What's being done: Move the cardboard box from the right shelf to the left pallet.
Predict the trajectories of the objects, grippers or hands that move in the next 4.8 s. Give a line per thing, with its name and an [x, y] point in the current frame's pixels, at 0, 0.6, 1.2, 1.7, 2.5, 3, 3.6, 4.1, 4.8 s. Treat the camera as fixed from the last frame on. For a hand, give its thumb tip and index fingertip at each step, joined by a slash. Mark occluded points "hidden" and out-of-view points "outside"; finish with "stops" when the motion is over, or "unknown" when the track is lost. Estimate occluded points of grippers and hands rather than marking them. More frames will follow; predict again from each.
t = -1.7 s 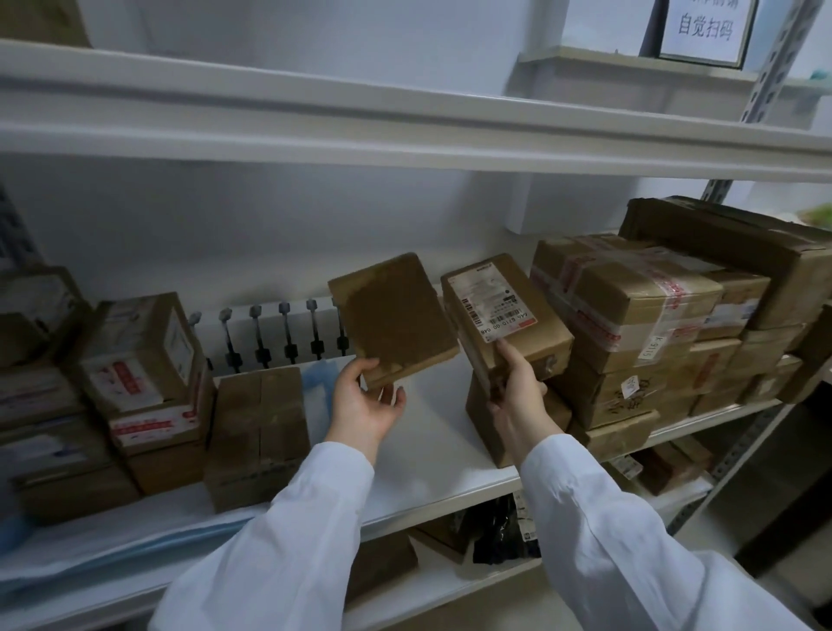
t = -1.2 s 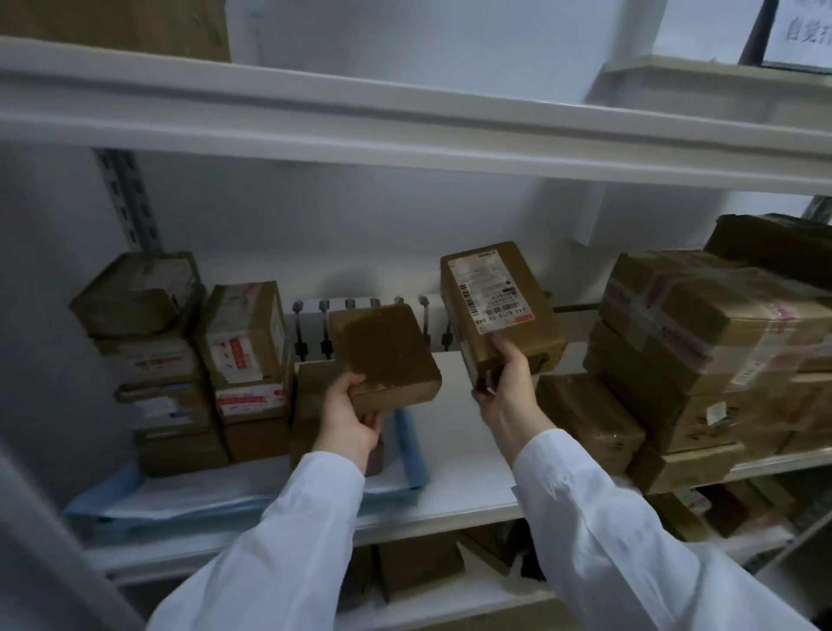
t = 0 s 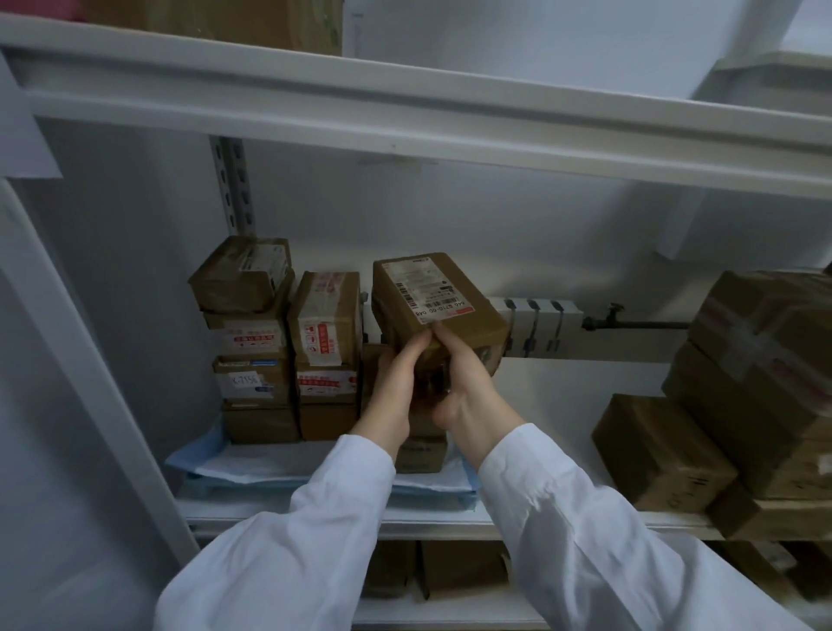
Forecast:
box with shipping label and dark patch: [438, 316] [414, 348] [409, 349] [408, 368] stops
small box with handwritten 16-50: [660, 451] [660, 451] [660, 451] [660, 451] [681, 448] [644, 425] [576, 330] [485, 271] [412, 288]
left hand: [435, 321]/[417, 334] [373, 322]/[366, 352] [354, 318]/[347, 314] [508, 318]/[509, 305] [679, 449]/[677, 454] [635, 426]/[609, 422] [608, 351]/[554, 319] [508, 275]/[454, 233] [407, 252]/[381, 241]
right hand: [434, 320]/[412, 338] [454, 351]/[441, 352] [460, 350]/[449, 350] [536, 370]/[518, 365] [685, 431]/[708, 429] [667, 422]/[661, 426] [626, 341]/[598, 348] [533, 272]/[502, 283] [468, 274]/[440, 285]

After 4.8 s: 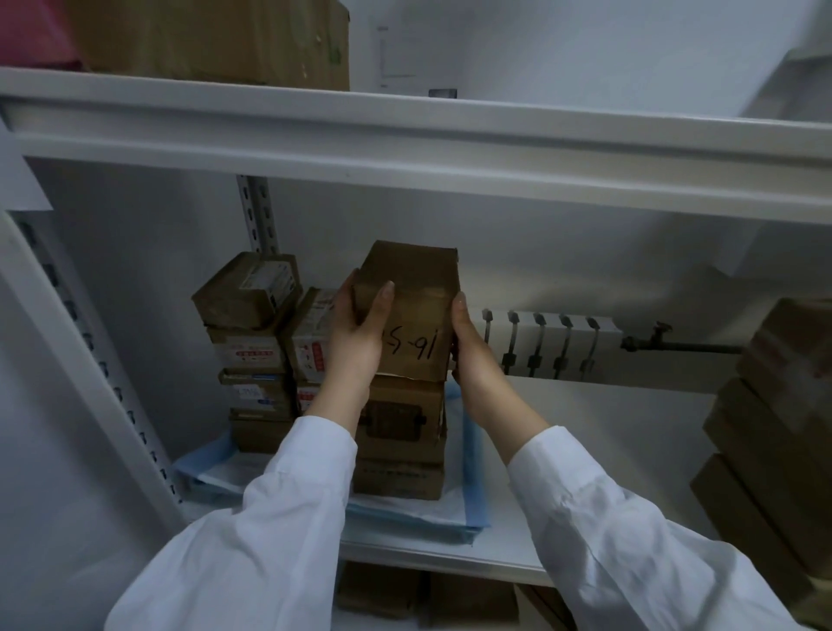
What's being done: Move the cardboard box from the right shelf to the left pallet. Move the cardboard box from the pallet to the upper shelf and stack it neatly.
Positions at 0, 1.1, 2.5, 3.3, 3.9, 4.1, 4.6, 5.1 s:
small box with handwritten 16-50: [408, 310] [390, 309] stops
box with red-printed tape and K-9115 sticker: [793, 371] [793, 371] outside outside [773, 378] [776, 364] [777, 248] outside
left hand: [391, 277]/[370, 263] [485, 317]/[466, 285] outside outside outside/[781, 302] outside/[808, 273] unknown
right hand: [459, 299]/[435, 308] [568, 339]/[541, 309] outside outside outside outside outside unknown

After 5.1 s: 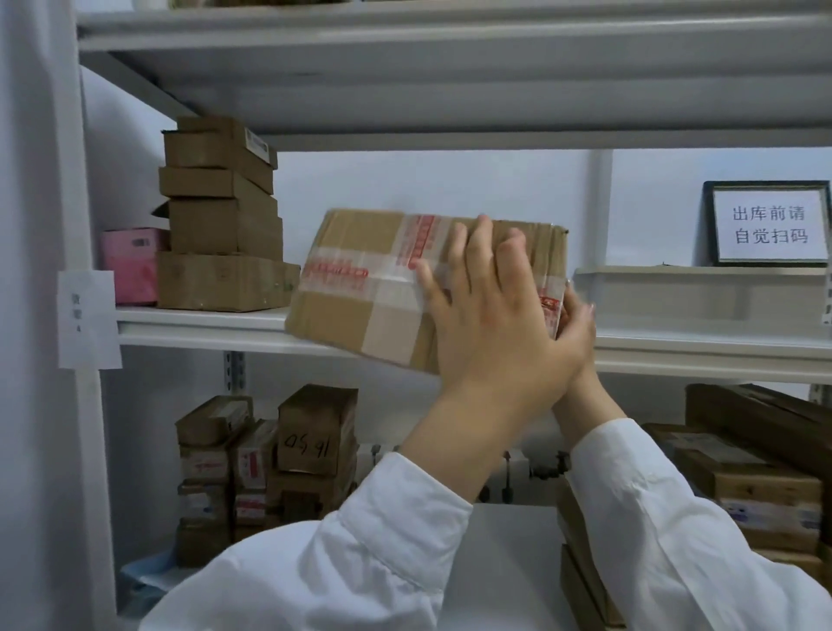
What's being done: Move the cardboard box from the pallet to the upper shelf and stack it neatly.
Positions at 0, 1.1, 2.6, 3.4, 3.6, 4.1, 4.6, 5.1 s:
box with red-printed tape and K-9115 sticker: [422, 289] [440, 281] stops
box with large black Chinese characters: [575, 533] hidden [622, 542] [605, 555] [576, 555] [526, 466] [499, 397] [497, 235]
left hand: [581, 293]/[518, 230] [404, 302]/[377, 291] [608, 505]/[576, 496] [595, 531]/[619, 558] [549, 514]/[567, 541] [467, 432]/[490, 473] [469, 362]/[460, 368] [405, 233]/[437, 234]
right hand: [565, 277]/[517, 286] [462, 308]/[472, 301] [638, 501]/[656, 490] [652, 520]/[662, 515] [642, 493]/[658, 490] [617, 429]/[633, 454] [600, 373]/[578, 407] [656, 218]/[632, 230]

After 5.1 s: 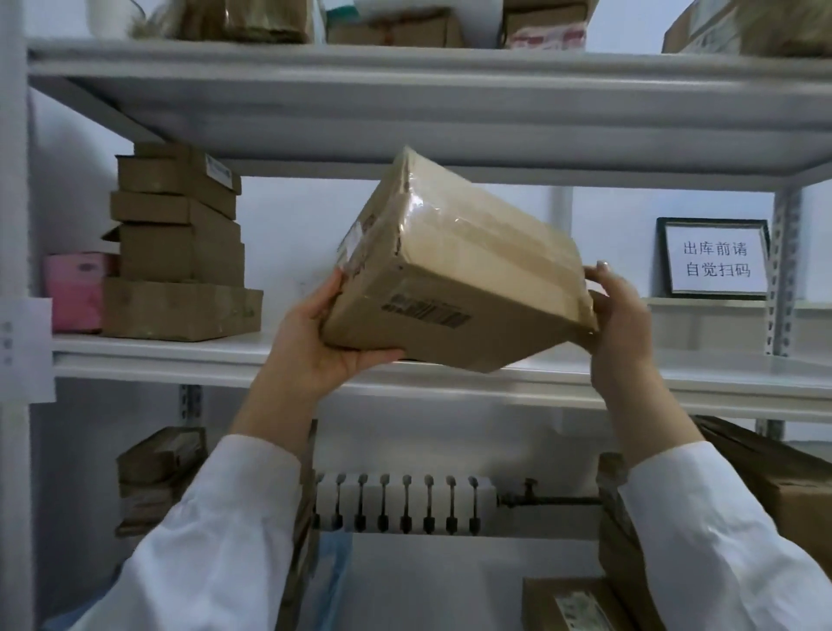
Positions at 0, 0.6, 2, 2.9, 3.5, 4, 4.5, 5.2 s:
box with large black Chinese characters: [458, 267] [430, 208] [401, 240] stops
clear-taped box with printed barcode: [575, 606] [575, 606] [575, 606] [597, 630] [596, 629] [600, 591] [555, 492] [501, 226]
left hand: [347, 275]/[383, 274] [411, 204]/[375, 178] [455, 317]/[465, 314] [580, 627]/outside [571, 608]/[556, 615] [576, 541]/[548, 531] [528, 503]/[478, 425] [465, 268]/[415, 176]
right hand: [590, 265]/[571, 274] [468, 228]/[468, 207] [496, 347]/[486, 355] [599, 622]/[629, 629] [612, 608]/outside [622, 551]/[644, 568] [560, 419]/[573, 421] [531, 256]/[569, 123]

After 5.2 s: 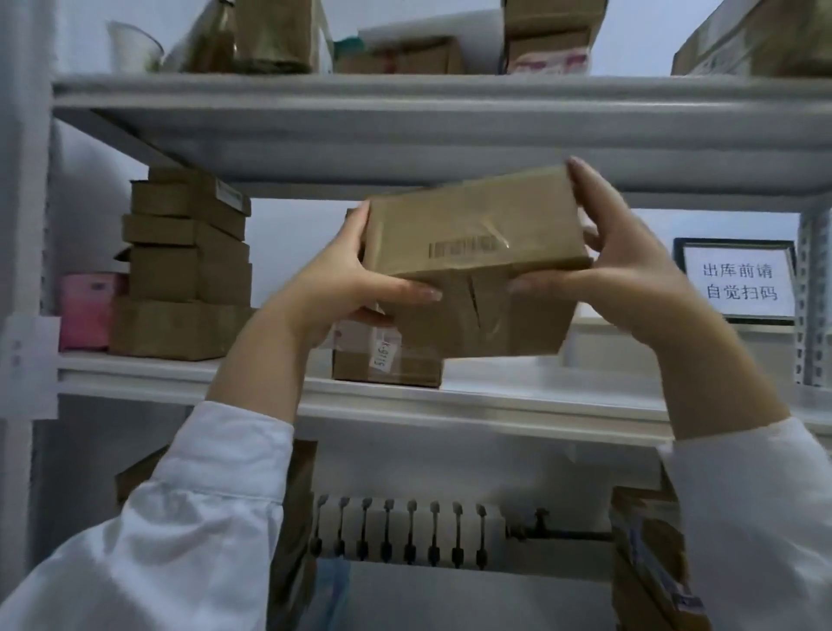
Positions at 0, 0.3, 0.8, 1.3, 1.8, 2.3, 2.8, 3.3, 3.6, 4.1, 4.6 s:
clear-taped box with printed barcode: [471, 258] [462, 130] [416, 150] [403, 170] [398, 174] stops
box with blue-printed tape: [650, 546] [650, 546] [650, 546] [650, 546] [650, 546] [650, 546] [650, 546] [729, 556] [753, 558] [722, 531] [648, 530]
box with red print and handwritten label: outside outside outside outside outside outside outside outside outside outside [703, 628]
left hand: [446, 297]/[402, 202] [432, 217]/[376, 78] [398, 200]/[353, 98] [358, 176]/[364, 192] [349, 190]/[327, 201] [416, 291]/[426, 293] [515, 447]/[532, 450] [645, 538]/[658, 542] [694, 540]/[713, 577] [679, 544]/[694, 565] [580, 531]/[603, 547]
right hand: [512, 286]/[556, 149] [486, 204]/[587, 36] [438, 191]/[500, 108] [443, 194]/[437, 193] [441, 199]/[462, 209] [449, 319]/[445, 318] [577, 475]/[570, 479] [699, 551]/[705, 530] [727, 581]/[706, 541] [707, 572]/[684, 550] [743, 614]/outside

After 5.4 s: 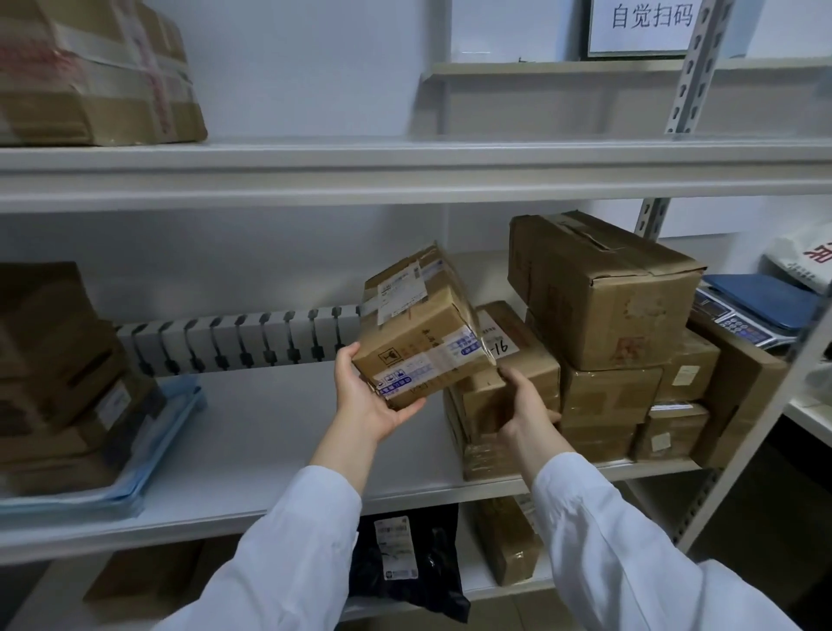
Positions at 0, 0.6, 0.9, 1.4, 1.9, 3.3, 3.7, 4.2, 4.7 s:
box with blue-printed tape: [419, 325] [266, 368] [165, 418] [103, 404] [54, 367] outside hidden outside outside
box with red print and handwritten label: [504, 368] [424, 328] [361, 348] [289, 319] [268, 324] [156, 257] outside [348, 46] [319, 32]
left hand: [364, 342]/[399, 349] [299, 430]/[350, 395] [231, 540]/[276, 451] [199, 502]/[220, 414] [159, 478]/[183, 391] [30, 489]/[92, 345] outside/[5, 91] outside outside
right hand: [491, 365]/[539, 400] [410, 344]/[501, 322] [354, 368]/[437, 301] [321, 371]/[400, 235] [305, 368]/[378, 224] [223, 291]/[332, 125] [268, 70]/[428, 99] outside/[487, 81] outside

